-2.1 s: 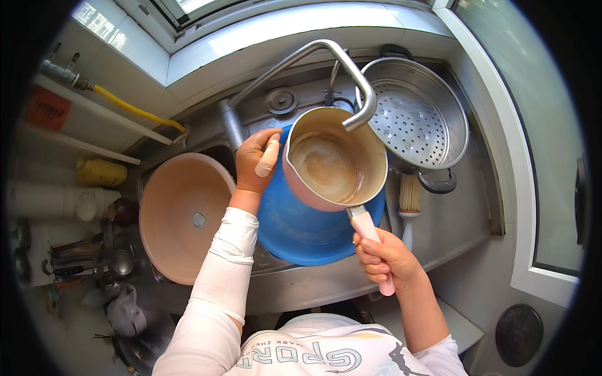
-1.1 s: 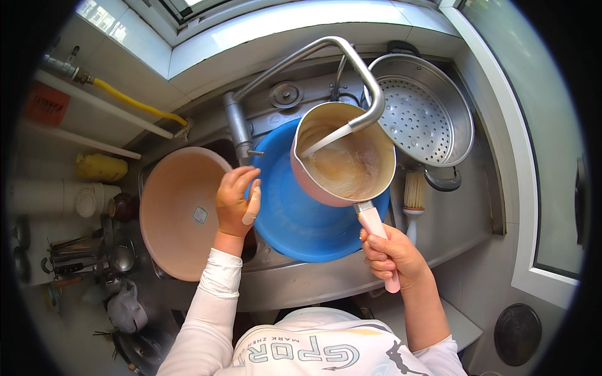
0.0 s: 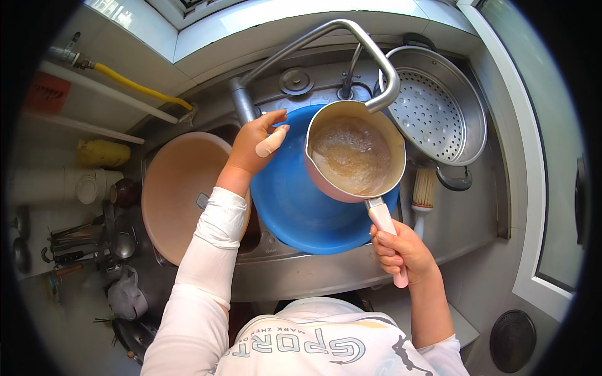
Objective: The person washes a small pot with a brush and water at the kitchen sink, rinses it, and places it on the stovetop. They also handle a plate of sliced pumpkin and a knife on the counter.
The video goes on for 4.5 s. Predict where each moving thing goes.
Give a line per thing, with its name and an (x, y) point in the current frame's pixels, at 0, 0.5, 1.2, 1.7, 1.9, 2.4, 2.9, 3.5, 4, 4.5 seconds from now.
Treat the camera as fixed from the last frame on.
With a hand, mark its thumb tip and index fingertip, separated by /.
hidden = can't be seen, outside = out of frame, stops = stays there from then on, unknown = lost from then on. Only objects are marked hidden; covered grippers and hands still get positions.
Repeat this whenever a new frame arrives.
small pink saucepan: (355, 152) (323, 165) (287, 204) (295, 199) (300, 217) (295, 206) (321, 185) (374, 91) (328, 54) hidden
left hand: (283, 129)/(282, 114) (199, 196)/(204, 175) (188, 306)/(190, 296) (194, 326)/(196, 317) (191, 328)/(192, 319) (197, 329)/(199, 319) (209, 332)/(209, 323) (224, 336)/(222, 327) (233, 352)/(229, 344) outside
right hand: (375, 231)/(372, 232) (348, 241)/(348, 243) (321, 246)/(319, 250) (325, 237)/(323, 243) (329, 253)/(329, 258) (329, 242)/(328, 248) (348, 245)/(358, 246) (444, 181)/(458, 164) (423, 125)/(430, 100) (172, 331)/(169, 321)

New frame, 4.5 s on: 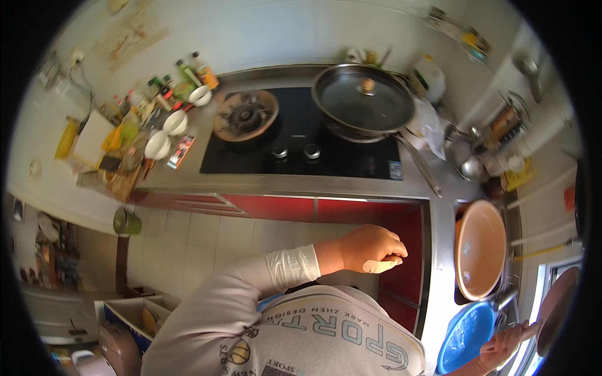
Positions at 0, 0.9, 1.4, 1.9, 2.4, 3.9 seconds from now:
small pink saucepan: hidden (247, 95) (243, 102) (244, 103) (243, 105) (93, 180)
left hand: (397, 264)/(399, 259) (209, 218)/(213, 211) (198, 196)/(200, 191) (178, 192)/(183, 187) (171, 197)/(175, 192) (105, 271)/(102, 264)
right hand: (522, 326)/(519, 314) (268, 137)/(264, 140) (256, 128)/(251, 131) (256, 127)/(246, 132) (252, 125)/(245, 139) (130, 235)/(127, 236)

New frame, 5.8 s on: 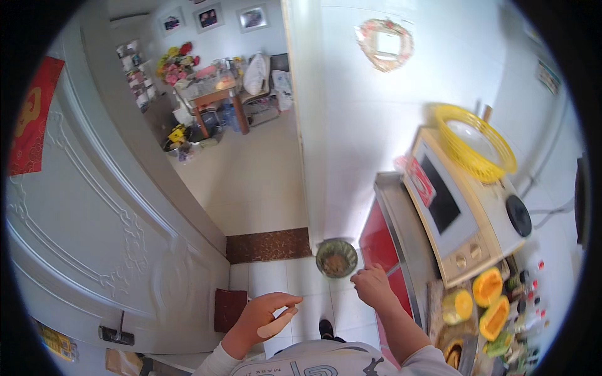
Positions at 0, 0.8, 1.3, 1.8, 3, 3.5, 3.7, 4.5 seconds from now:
left hand: (292, 309)/(299, 300) (210, 172)/(215, 169) (195, 142)/(199, 141) (188, 114)/(190, 114) (145, 116)/(145, 116) (122, 131)/(122, 131) (121, 131)/(121, 131) (99, 143)/(99, 143)
right hand: (349, 280)/(352, 284) (261, 175)/(265, 177) (266, 168)/(264, 171) (202, 124)/(203, 126) (160, 120)/(160, 122) (152, 138)/(154, 139) (166, 142)/(168, 142) (116, 152)/(117, 153)

